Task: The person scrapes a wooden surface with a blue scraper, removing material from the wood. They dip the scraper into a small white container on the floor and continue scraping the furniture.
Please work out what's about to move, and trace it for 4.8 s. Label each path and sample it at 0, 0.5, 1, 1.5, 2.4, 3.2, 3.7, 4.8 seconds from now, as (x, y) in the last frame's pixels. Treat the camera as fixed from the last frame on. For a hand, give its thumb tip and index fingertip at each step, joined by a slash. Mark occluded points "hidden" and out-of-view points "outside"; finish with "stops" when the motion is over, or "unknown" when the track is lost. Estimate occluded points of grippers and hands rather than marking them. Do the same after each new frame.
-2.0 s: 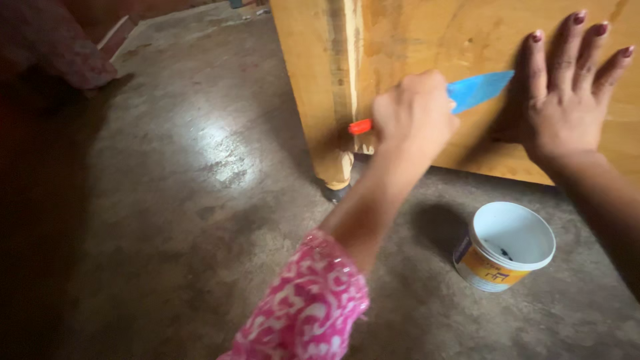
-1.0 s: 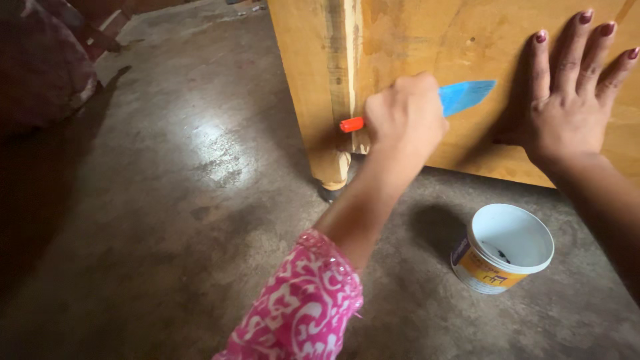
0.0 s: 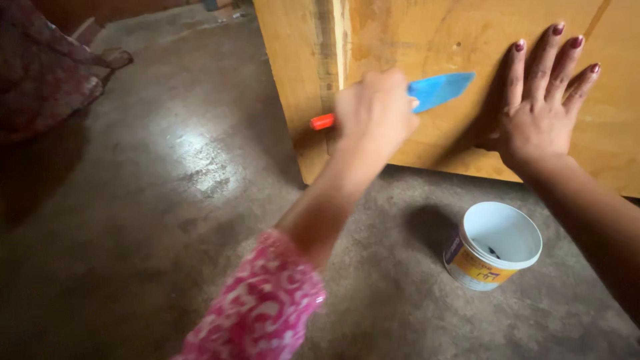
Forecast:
blue scraper with red-tipped handle: (412, 97) (426, 98) (419, 87) (407, 88) (385, 92) (418, 98) (418, 99) (409, 93)
left hand: (403, 111)/(396, 102) (412, 109)/(409, 98) (413, 96)/(403, 89) (399, 98)/(390, 93) (386, 101)/(377, 96) (408, 108)/(402, 101) (410, 110)/(403, 104) (408, 94)/(398, 96)
right hand: (474, 136)/(523, 41) (478, 132)/(524, 49) (465, 141)/(510, 45) (471, 131)/(516, 49) (474, 133)/(512, 47) (472, 146)/(517, 50) (472, 134)/(520, 51) (479, 137)/(513, 38)

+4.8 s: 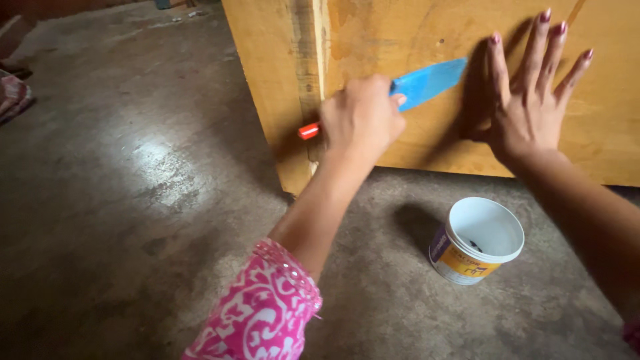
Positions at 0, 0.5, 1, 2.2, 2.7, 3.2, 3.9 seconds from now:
blue scraper with red-tipped handle: (398, 95) (417, 83) (430, 79) (423, 53) (441, 41) (410, 55) (409, 65)
left hand: (398, 96)/(386, 99) (409, 88)/(399, 88) (426, 83)/(414, 85) (399, 68)/(436, 24) (415, 68)/(453, 22) (410, 84)/(399, 33) (412, 95)/(413, 72)
right hand: (465, 135)/(496, 36) (471, 116)/outside (494, 81)/outside (500, 88)/(515, 8) (486, 95)/(508, 13) (474, 117)/(502, 10) (444, 77)/(443, 57)

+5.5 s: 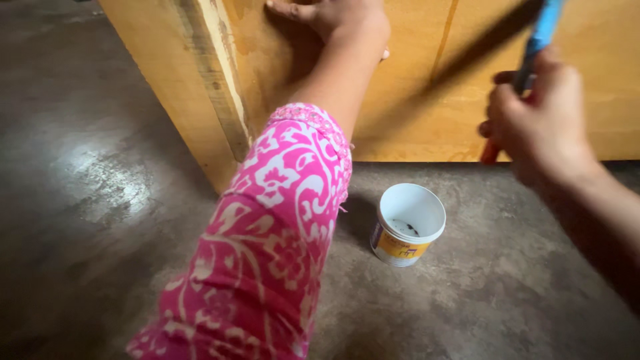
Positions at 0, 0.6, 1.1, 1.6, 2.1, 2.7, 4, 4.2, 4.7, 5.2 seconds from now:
blue scraper with red-tipped handle: (533, 55) (550, 48) (629, 32) (433, 55) (543, 46) (579, 42) (424, 215) (420, 212) stops
left hand: (387, 33)/outside (379, 56)/outside (377, 52)/outside (376, 54)/outside (374, 61)/outside (376, 59)/outside (388, 201)/(391, 199) (393, 195)/(395, 189) (388, 200)/(388, 196) (385, 208)/(386, 197)
right hand: (496, 81)/(500, 68) (516, 79)/(515, 71) (593, 42)/(594, 41) (422, 100)/(427, 59) (501, 71)/(512, 53) (541, 70)/(548, 53) (433, 216)/(444, 217) (431, 211)/(439, 212) (429, 211)/(435, 203) (429, 212)/(434, 202)

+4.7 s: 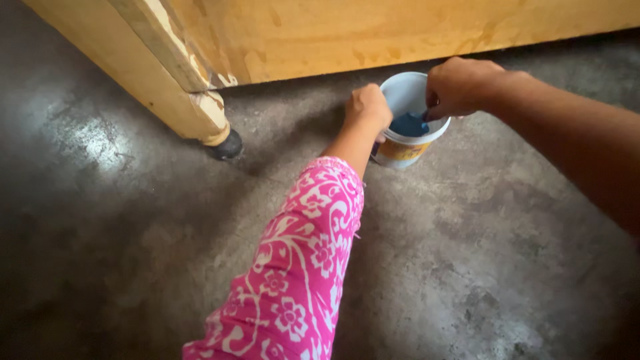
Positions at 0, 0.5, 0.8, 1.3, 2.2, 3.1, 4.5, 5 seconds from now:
blue scraper with red-tipped handle: (418, 122) (415, 126) (416, 121) (416, 125) (415, 120) (415, 122) (391, 135) (398, 137)
left hand: (379, 115)/(379, 111) (376, 126)/(376, 112) (377, 117)/(379, 113) (375, 110)/(378, 106) (383, 105)/(381, 108) (373, 113)/(376, 114) (364, 122)/(369, 117) (367, 122)/(370, 117)
right hand: (429, 121)/(435, 111) (428, 123)/(434, 110) (428, 117)/(433, 104) (426, 123)/(431, 111) (420, 121)/(425, 107) (425, 118)/(431, 104) (400, 126)/(403, 116) (406, 131)/(411, 120)

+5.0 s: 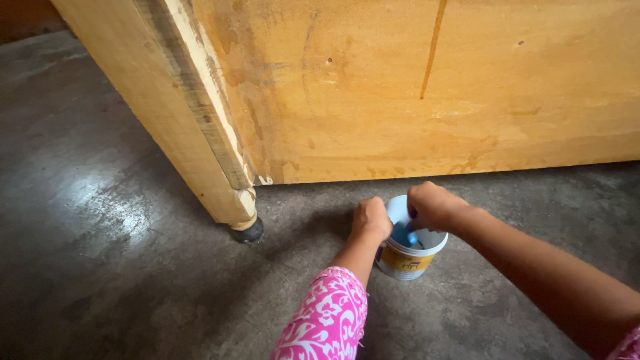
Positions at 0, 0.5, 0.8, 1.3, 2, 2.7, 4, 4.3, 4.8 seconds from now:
blue scraper with red-tipped handle: (408, 233) (423, 236) (410, 238) (427, 232) outside (620, 104) (497, 112) (551, 114) (569, 131)
left hand: (381, 219)/(383, 214) (384, 223)/(385, 218) (388, 219)/(386, 213) (392, 221)/(391, 213) (380, 57)/outside (384, 45)/outside (366, 104)/outside (347, 58)/outside (346, 52)/outside
right hand: (414, 229)/(419, 219) (428, 235)/(433, 225) (416, 238)/(422, 230) (434, 227)/(447, 229) outside (598, 145)/(610, 127) (493, 157)/(482, 147) (525, 141)/(521, 143) (551, 154)/(544, 156)

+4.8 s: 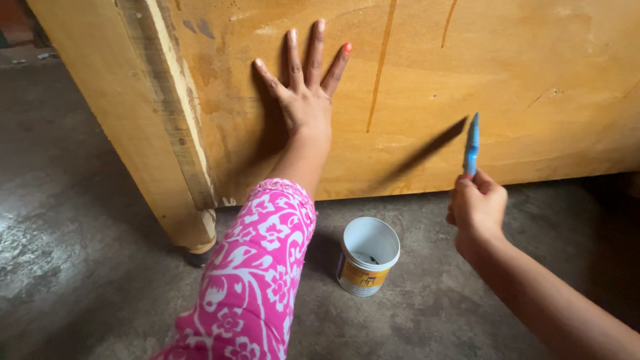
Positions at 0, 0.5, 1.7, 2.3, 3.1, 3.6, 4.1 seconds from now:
blue scraper with red-tipped handle: (470, 160) (434, 160) (400, 163) (407, 168) (464, 144) (462, 157) (475, 170)
left hand: (305, 91)/(347, 38) (312, 98)/(349, 44) (324, 101)/(368, 51) (323, 103)/(365, 51) (377, 145)/(371, 47) (382, 92)/(425, 43) (376, 102)/(419, 54)
right hand: (460, 177)/(456, 178) (427, 189)/(422, 186) (404, 196)/(398, 195) (413, 201)/(406, 194) (451, 175)/(445, 166) (452, 183)/(449, 178) (469, 192)/(464, 187)

